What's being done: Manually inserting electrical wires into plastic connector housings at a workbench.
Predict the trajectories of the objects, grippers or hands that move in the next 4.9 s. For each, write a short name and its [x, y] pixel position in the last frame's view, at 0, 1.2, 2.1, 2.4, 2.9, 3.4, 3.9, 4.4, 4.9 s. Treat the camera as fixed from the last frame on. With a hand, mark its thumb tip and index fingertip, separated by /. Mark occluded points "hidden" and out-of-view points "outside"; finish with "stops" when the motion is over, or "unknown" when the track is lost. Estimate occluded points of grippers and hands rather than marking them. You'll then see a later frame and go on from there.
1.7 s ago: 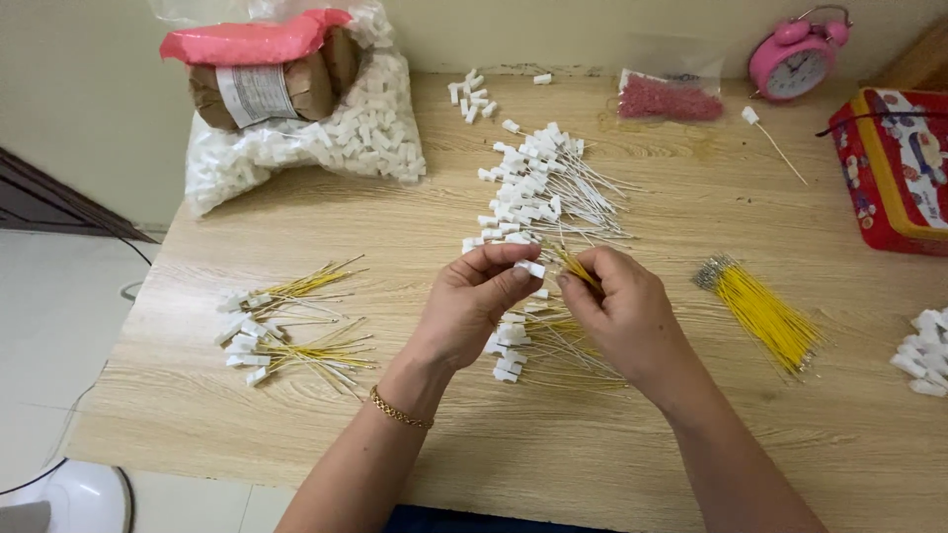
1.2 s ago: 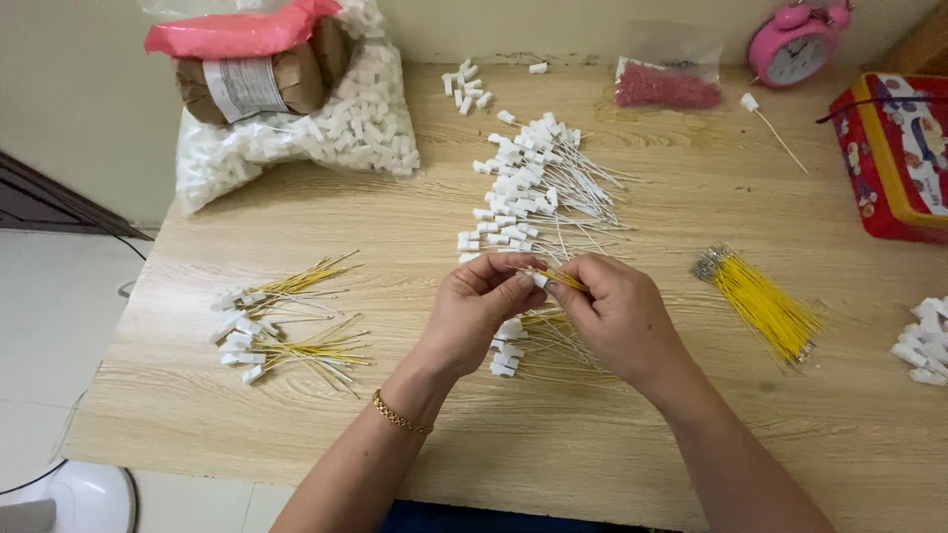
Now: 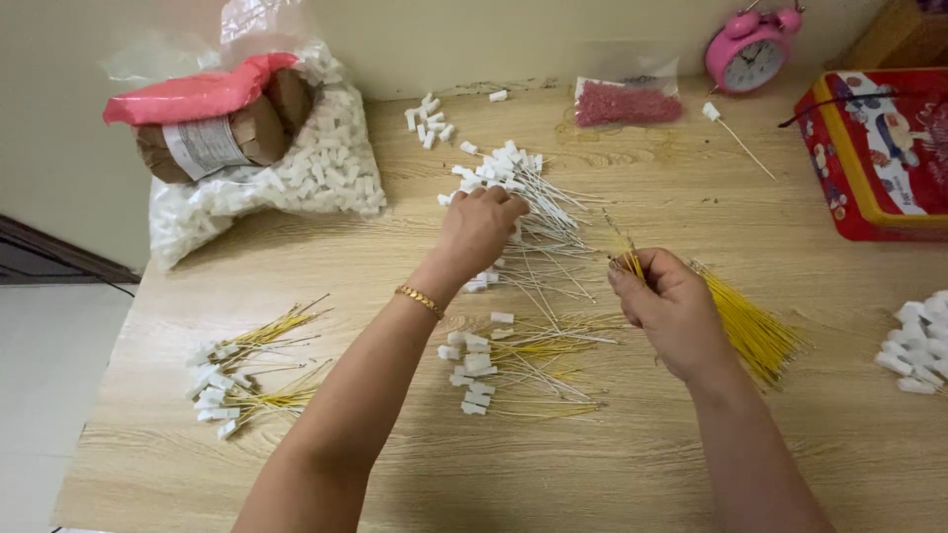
small bunch of yellow wires: [631, 261] [522, 286] [522, 298] [521, 305] [521, 307] [615, 241] [576, 256] [522, 279] [530, 292]
white connector with wire: hidden [482, 292] [487, 297] [492, 301] [496, 311] [524, 334] stops
left hand: [510, 228]/[521, 213] [484, 299]/[488, 288] [477, 308]/[482, 287] [480, 310]/[485, 292] [490, 318]/[495, 299] [477, 316]/[486, 292] [496, 242]/[496, 229] [479, 287]/[490, 280] [483, 304]/[486, 283]
right hand: [613, 275]/[615, 273] [509, 299]/[511, 304] [503, 308]/[513, 307] [503, 314]/[505, 309] [513, 325]/[516, 327] [605, 253]/[592, 245] [569, 264]/[567, 264] [523, 298]/[520, 294] [516, 304]/[509, 297]

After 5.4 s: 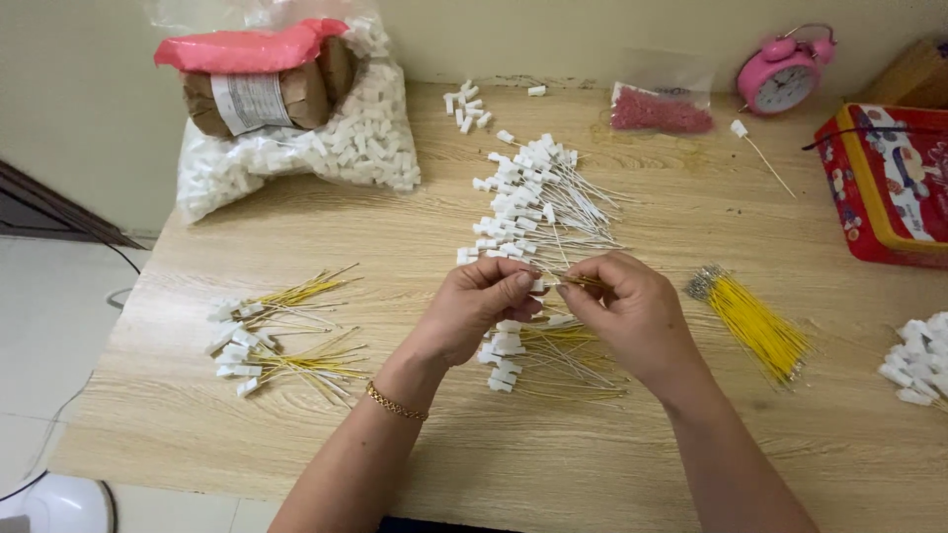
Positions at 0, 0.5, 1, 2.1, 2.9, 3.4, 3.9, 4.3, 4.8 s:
small bunch of yellow wires: [584, 281] [580, 284] [586, 281] [639, 254] [601, 281] [595, 277] [581, 284] [618, 245] [599, 265]
white connector with wire: hidden hidden hidden [539, 231] [541, 279] [546, 283] [534, 306] hidden hidden
left hand: [528, 275]/[533, 274] [534, 277]/[537, 277] [539, 293]/[537, 295] [544, 244]/[551, 227] [531, 273]/[539, 266] [531, 277]/[538, 270] [534, 305]/[536, 298] [502, 249]/[508, 234] [516, 249]/[517, 239]
right hand: [561, 295]/[564, 286] [565, 297]/[559, 292] [583, 287]/[569, 284] [616, 257]/[611, 252] [573, 289]/[574, 283] [573, 296]/[571, 295] [578, 287]/[573, 301] [612, 249]/[605, 255] [586, 272]/[582, 271]

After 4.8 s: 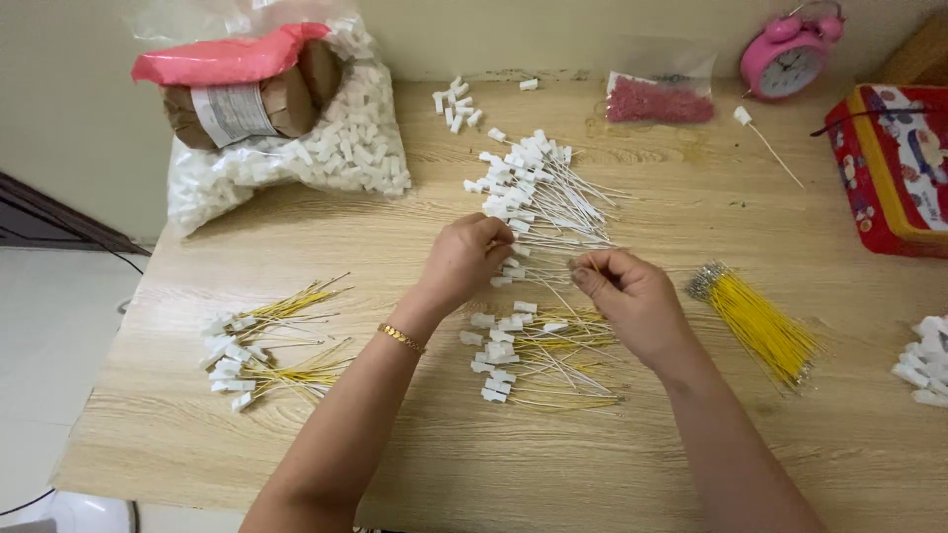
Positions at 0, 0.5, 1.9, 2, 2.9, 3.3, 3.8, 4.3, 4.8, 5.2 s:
small bunch of yellow wires: [590, 268] [570, 285] [560, 292] [558, 296] [586, 278] [573, 286] [571, 292] [570, 299] [571, 295] [563, 302]
white connector with wire: [512, 246] [531, 280] [530, 296] [531, 300] hidden hidden hidden hidden hidden hidden
white connector with wire: hidden hidden hidden hidden [507, 257] [509, 283] [511, 287] [515, 289] [517, 290] [530, 300]
left hand: [510, 253]/[511, 242] [532, 288]/[532, 276] [518, 275]/[521, 288] [521, 279]/[523, 292] [503, 268]/[503, 251] [519, 299]/[514, 274] [502, 289]/[507, 272] [504, 290]/[510, 275] [506, 288]/[509, 274] [519, 300]/[520, 289]
right hand: [576, 275]/[572, 274] [551, 292]/[547, 289] [549, 304]/[547, 305] [546, 307]/[543, 310] [572, 284]/[571, 283] [554, 294]/[552, 287] [549, 302]/[546, 294] [549, 307]/[545, 300] [551, 305]/[547, 303] [546, 311]/[542, 314]

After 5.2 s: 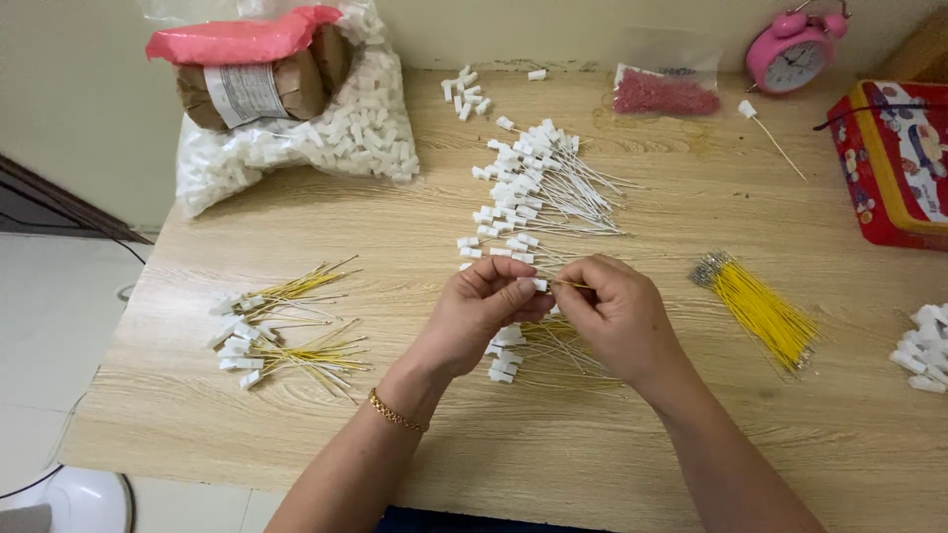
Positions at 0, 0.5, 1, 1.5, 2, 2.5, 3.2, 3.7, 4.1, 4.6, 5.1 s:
small bunch of yellow wires: [573, 284] [605, 252] [608, 255] [596, 264] [568, 279] [565, 286] hidden hidden hidden hidden hidden
small bunch of yellow wires: hidden hidden hidden hidden hidden hidden hidden hidden [771, 279] [765, 253] [564, 280]
white connector with wire: hidden hidden hidden [487, 230] [522, 274] [529, 285] hidden hidden hidden hidden hidden
white connector with wire: hidden hidden hidden hidden hidden hidden [474, 254] [474, 257] [475, 252] [493, 263] [521, 281]
left hand: [528, 282]/[528, 272] [513, 294]/[517, 283] [486, 237]/[495, 227] [490, 237]/[495, 224] [517, 282]/[518, 262] [525, 289]/[523, 270] [471, 264]/[476, 247] [479, 283]/[475, 254] [479, 269]/[480, 260] [484, 270]/[486, 257] [514, 285]/[519, 271]
right hand: [556, 294]/[552, 297] [601, 260]/[590, 250] [603, 266]/[597, 252] [586, 270]/[580, 267] [554, 282]/[551, 281] [553, 294]/[548, 291] [678, 267]/[673, 259] [749, 283]/[761, 273] [776, 270]/[778, 276] [732, 260]/[741, 255] [543, 293]/[542, 287]

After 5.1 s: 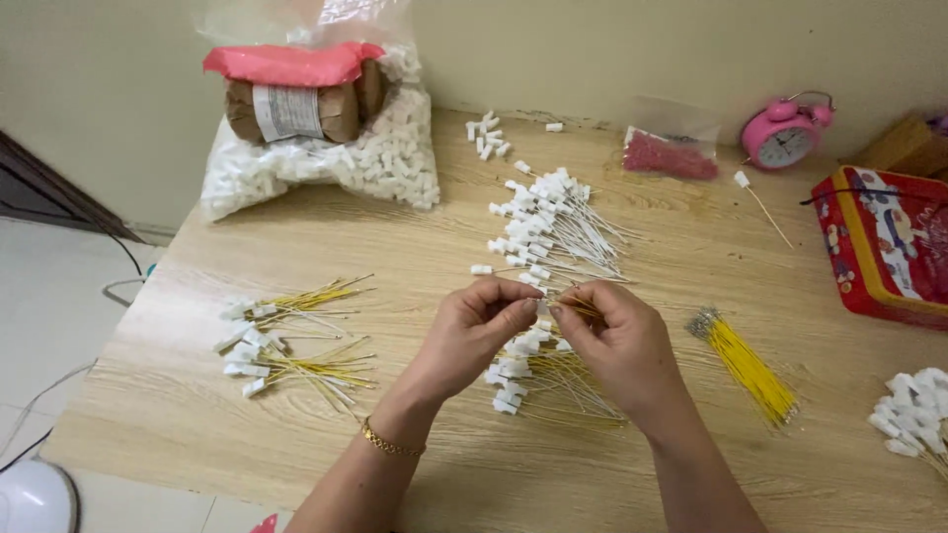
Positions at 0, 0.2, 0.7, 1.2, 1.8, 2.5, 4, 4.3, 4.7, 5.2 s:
white connector with wire: hidden hidden hidden hidden hidden hidden [520, 296] [533, 310] [539, 317] [542, 324]
left hand: [532, 307]/[536, 295] [534, 309]/[536, 299] [525, 300]/[535, 293] [523, 302]/[531, 289] [524, 308]/[529, 291] [534, 319]/[537, 302] [523, 311]/[524, 291] [530, 313]/[533, 295] [540, 321]/[539, 303] [544, 327]/[544, 310]
right hand: [559, 317]/[557, 311] [556, 319]/[557, 313] [565, 317]/[567, 310] [569, 317]/[570, 308] [567, 318]/[567, 309] [558, 329]/[560, 327] [574, 316]/[572, 308] [572, 320]/[566, 319] [571, 323]/[562, 325] [559, 329]/[556, 331]

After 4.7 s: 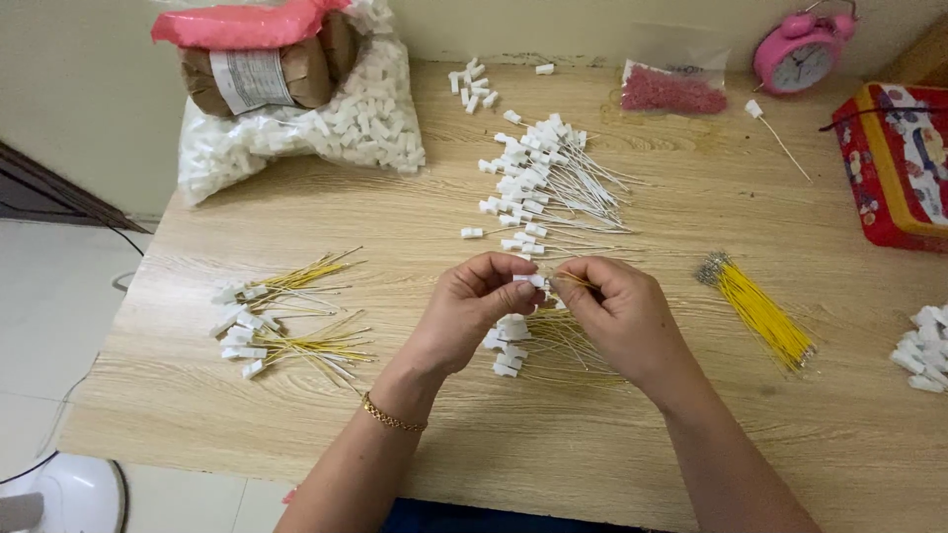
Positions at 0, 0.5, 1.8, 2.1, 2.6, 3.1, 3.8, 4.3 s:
small bunch of yellow wires: [578, 280] [573, 286] [590, 280] [587, 281] [578, 280] [579, 290] [654, 249] [643, 271]
white connector with wire: [471, 232] [471, 232] [508, 262] [532, 276] [542, 284] [546, 292] hidden hidden
left hand: [532, 286]/[531, 266] [537, 291]/[537, 273] [519, 271]/[519, 248] [522, 275]/[533, 257] [530, 280]/[541, 268] [533, 291]/[540, 280] [537, 263]/[535, 263] [542, 231]/[541, 222]
right hand: [564, 286]/[555, 289] [552, 293]/[549, 295] [563, 285]/[561, 276] [565, 289]/[561, 282] [562, 286]/[555, 281] [562, 296]/[555, 295] [641, 256]/[632, 252] [618, 276]/[615, 273]

